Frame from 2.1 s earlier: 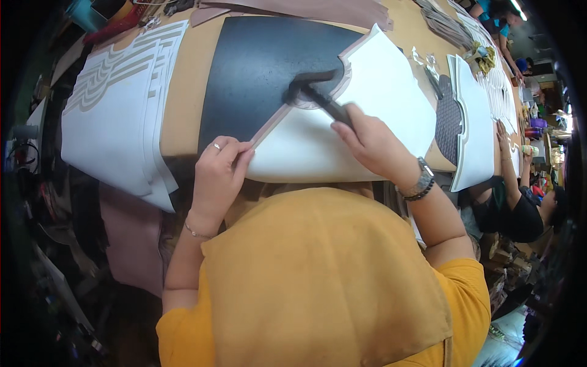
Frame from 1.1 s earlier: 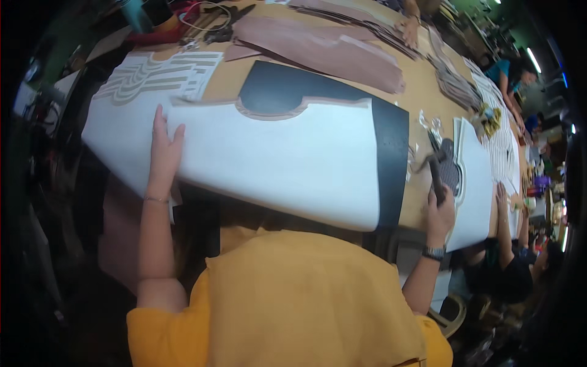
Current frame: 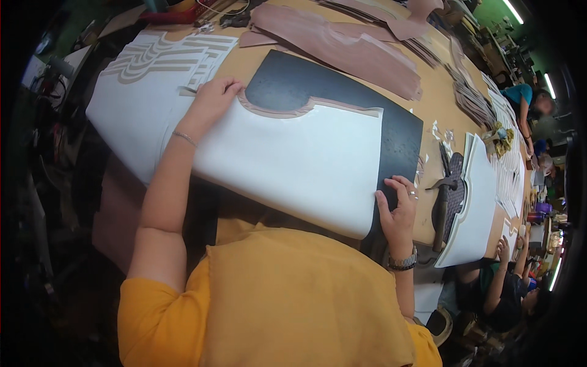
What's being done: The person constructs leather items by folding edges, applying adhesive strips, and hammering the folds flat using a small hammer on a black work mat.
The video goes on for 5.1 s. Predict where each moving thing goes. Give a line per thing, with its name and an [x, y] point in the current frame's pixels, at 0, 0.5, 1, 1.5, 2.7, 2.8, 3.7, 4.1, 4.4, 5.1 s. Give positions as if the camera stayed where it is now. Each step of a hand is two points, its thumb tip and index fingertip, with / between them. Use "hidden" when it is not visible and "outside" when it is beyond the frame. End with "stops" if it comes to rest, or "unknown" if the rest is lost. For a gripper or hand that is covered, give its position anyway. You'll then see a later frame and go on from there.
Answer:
black thread snips: [444, 159] [444, 157] [405, 129] [319, 130] [315, 130] [317, 130] [438, 166] stops
white leather panel with folded pink notched edge: [280, 165] [278, 165] [293, 195] [289, 195] [285, 191] [285, 191] [287, 161] [288, 159] [271, 151] [77, 236]
left hand: [238, 86]/[237, 86] [235, 92]/[238, 89] [277, 116]/[286, 113] [298, 125]/[309, 116] [299, 128]/[311, 117] [299, 129]/[311, 117] [237, 105]/[216, 86] [217, 125]/[199, 105] [183, 108]/[178, 97] [45, 203]/[45, 203]
right hand: [381, 193]/[390, 182] [442, 163]/[448, 158] [402, 133]/[407, 123] [319, 140]/[325, 125] [318, 139]/[322, 126] [319, 139]/[323, 127] [370, 172]/[383, 148] [355, 154]/[368, 131] [380, 138]/[388, 127] [381, 138]/[383, 132]

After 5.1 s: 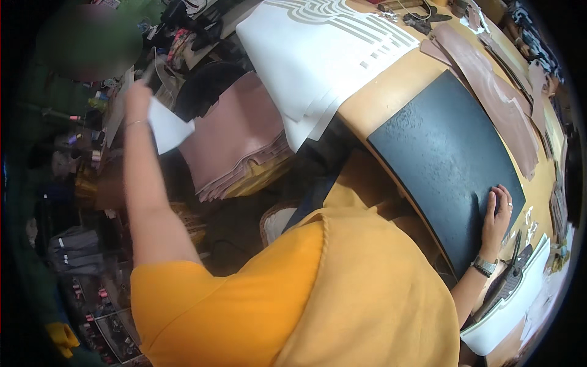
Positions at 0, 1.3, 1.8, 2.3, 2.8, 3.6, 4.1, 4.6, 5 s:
black thread snips: [516, 248] [516, 248] [516, 248] [518, 236] [519, 224] [491, 198] [489, 195] [488, 192] [508, 223]
white leather panel with taped notched edge: [303, 60] [303, 60] [293, 30] [442, 117] [431, 125] [437, 123] [435, 123] [433, 128] [443, 163]
left hand: [149, 82]/[148, 83] [348, 60]/[333, 40] [300, 13]/[312, 16] [412, 194]/[434, 179] [434, 229]/[457, 220] [433, 228]/[458, 222] [431, 230]/[458, 223] [433, 229]/[459, 223] [460, 206]/[478, 168]
right hand: [494, 196]/[496, 192] [489, 195]/[494, 194] [491, 194]/[492, 193] [514, 217]/[518, 215] [517, 233]/[518, 221] [493, 189]/[481, 201] [490, 184]/[480, 197] [496, 189]/[484, 196] [507, 218]/[504, 215]

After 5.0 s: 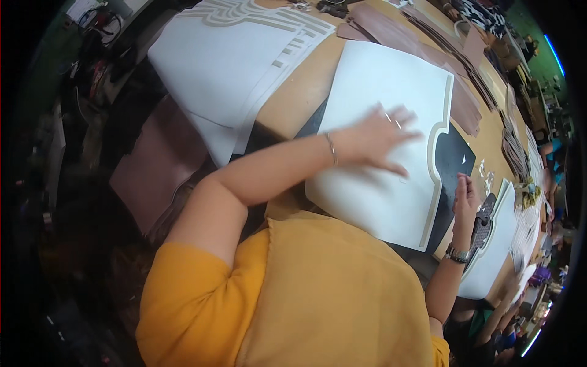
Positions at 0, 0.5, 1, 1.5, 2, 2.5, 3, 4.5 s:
black thread snips: [463, 182] [449, 172] [451, 160] [442, 145] [440, 138] [438, 133] [436, 125] [441, 192]
white leather panel with taped notched edge: [381, 142] [378, 171] [382, 184] [383, 183] [382, 182] [381, 183] [375, 180] [386, 119]
left hand: [408, 181]/[419, 139] [404, 198]/[392, 164] [409, 130]/[415, 112] [419, 121]/[417, 120] [420, 121]/[417, 120] [420, 122]/[417, 121] [404, 129]/[415, 112] [365, 221]/[395, 206]
right hand: [460, 178]/[457, 175] [428, 177]/[446, 165] [438, 157]/[438, 156] [433, 139]/[426, 145] [430, 135]/[423, 139] [430, 131]/[423, 138] [427, 126]/[436, 122] [437, 182]/[426, 195]

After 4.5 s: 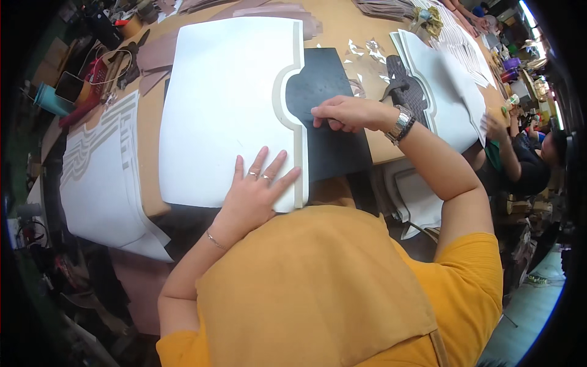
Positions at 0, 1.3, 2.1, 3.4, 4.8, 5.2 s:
black thread snips: [320, 117] [307, 110] [307, 75] [303, 77] [373, 65] [373, 65]
white leather panel with taped notched edge: [227, 112] [225, 114] [226, 109] [225, 109] [282, 153] [286, 148]
left hand: [287, 202]/[297, 168] [291, 203]/[298, 167] [289, 206]/[291, 167] [289, 206]/[289, 166] [286, 88]/[280, 79] [289, 90]/[293, 82]
right hand: [313, 111]/[320, 128] [302, 106]/[317, 121] [306, 81]/[315, 75] [300, 83]/[306, 77] [305, 79]/[302, 73] [316, 83]/[308, 79]

